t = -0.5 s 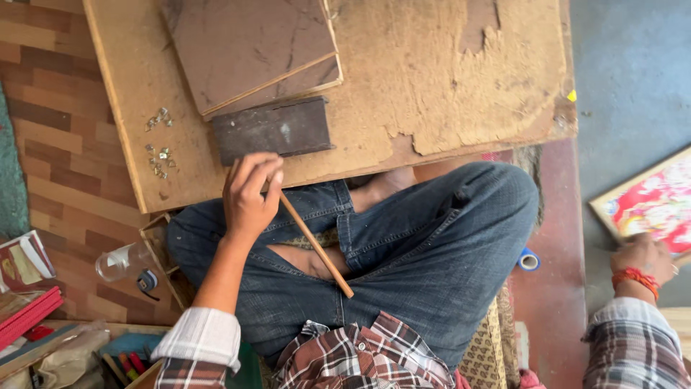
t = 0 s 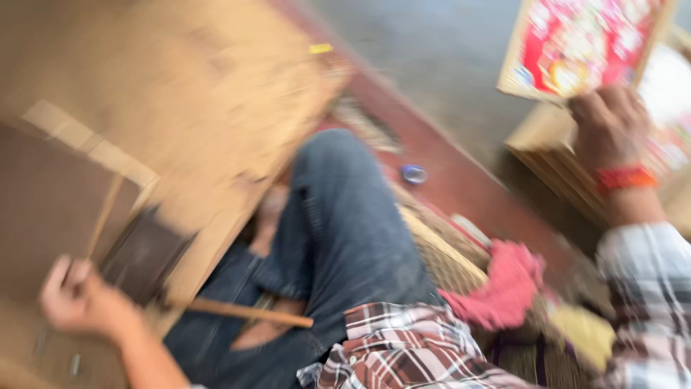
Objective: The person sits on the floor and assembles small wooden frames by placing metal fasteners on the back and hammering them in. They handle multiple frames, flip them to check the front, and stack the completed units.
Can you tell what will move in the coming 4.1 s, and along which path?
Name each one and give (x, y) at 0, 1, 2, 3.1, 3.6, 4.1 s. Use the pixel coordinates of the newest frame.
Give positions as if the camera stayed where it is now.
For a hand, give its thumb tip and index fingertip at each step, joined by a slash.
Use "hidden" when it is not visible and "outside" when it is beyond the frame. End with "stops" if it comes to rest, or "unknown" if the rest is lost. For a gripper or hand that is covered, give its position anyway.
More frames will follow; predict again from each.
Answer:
small hammer with wooden handle: (232, 310) (302, 275) (212, 163) outside hidden hidden
left hand: (84, 265)/(64, 259) (274, 244)/(240, 233) (237, 214)/(233, 174) outside unknown

